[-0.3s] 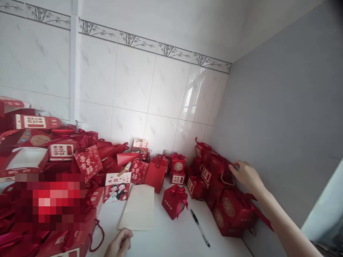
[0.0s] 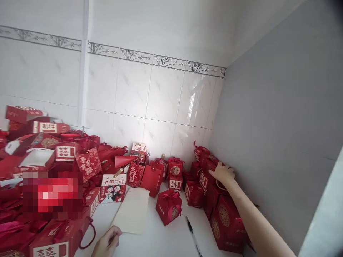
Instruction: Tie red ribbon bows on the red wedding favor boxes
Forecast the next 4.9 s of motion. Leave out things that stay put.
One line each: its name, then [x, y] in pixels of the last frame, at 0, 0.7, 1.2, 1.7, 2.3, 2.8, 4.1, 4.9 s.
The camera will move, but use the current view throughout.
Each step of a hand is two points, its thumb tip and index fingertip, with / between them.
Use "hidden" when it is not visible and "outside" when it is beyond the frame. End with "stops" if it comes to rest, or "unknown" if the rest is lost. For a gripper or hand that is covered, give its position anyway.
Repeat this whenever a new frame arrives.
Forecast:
red favor box with ribbon and gold rope handle: [217, 172] outside [150, 227] [158, 224] [156, 228] stops
right hand: [210, 168]/[220, 166] outside/[157, 221] [159, 249]/[158, 212] [164, 242]/[165, 207] [166, 219]/[171, 229] stops

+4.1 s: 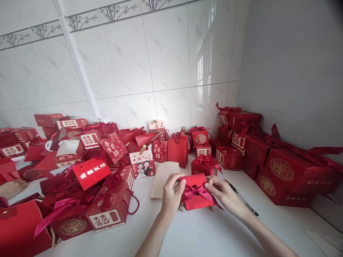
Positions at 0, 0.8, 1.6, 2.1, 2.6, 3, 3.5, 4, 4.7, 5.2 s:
left hand: [183, 180]/[185, 177] [182, 180]/[184, 177] [182, 179]/[184, 177] [182, 180]/[184, 177] [182, 179]/[184, 177] [183, 179]/[185, 177] [188, 188]/[186, 176] [189, 190]/[186, 176] [191, 184]/[184, 176] [180, 177]/[187, 177]
right hand: [204, 182]/[213, 192] [204, 182]/[213, 192] [204, 182]/[213, 192] [204, 182]/[213, 192] [204, 182]/[213, 192] [204, 182]/[213, 193] [204, 181]/[212, 189] [206, 180]/[212, 190] [194, 223]/[191, 227] [191, 211]/[180, 206]

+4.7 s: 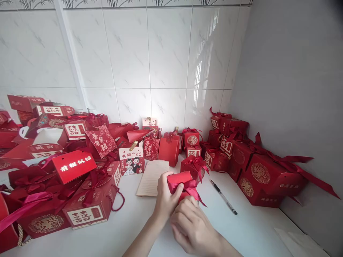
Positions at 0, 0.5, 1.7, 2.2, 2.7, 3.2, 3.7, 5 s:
left hand: [179, 183]/[173, 175] [169, 176]/[176, 176] [183, 187]/[177, 176] [184, 188]/[177, 175] [183, 189]/[177, 176] [184, 189]/[178, 176] [176, 181]/[168, 188] [169, 183]/[168, 191]
right hand: [179, 221]/[176, 225] [177, 210]/[166, 204] [172, 218]/[167, 215] [198, 192]/[199, 200] [194, 198]/[204, 204] [195, 184]/[203, 193] [192, 185]/[196, 193] [194, 184]/[201, 194]

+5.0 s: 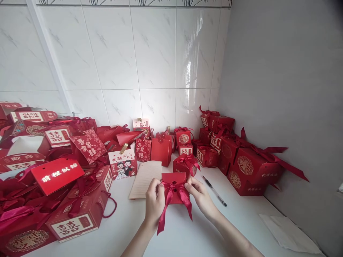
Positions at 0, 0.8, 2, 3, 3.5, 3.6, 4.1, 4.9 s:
left hand: [161, 183]/[161, 192] [166, 183]/[158, 194] [167, 184]/[160, 196] [172, 184]/[166, 175] [175, 188]/[170, 176] [174, 188]/[175, 184] [174, 188]/[177, 191] [175, 191]/[172, 185]
right hand: [185, 181]/[192, 191] [186, 182]/[193, 193] [195, 174]/[195, 185] [177, 199]/[172, 196] [175, 211]/[168, 212] [174, 210]/[168, 212] [171, 219]/[166, 219] [185, 183]/[194, 193]

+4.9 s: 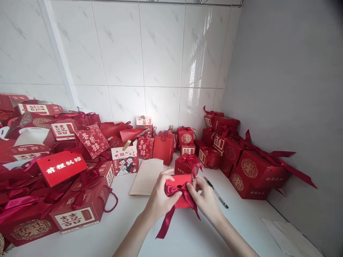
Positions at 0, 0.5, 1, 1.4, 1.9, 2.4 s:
left hand: [177, 190]/[174, 183] [176, 188]/[167, 186] [169, 177]/[164, 184] [170, 178]/[166, 186] [171, 179]/[165, 189] [168, 179]/[164, 189]

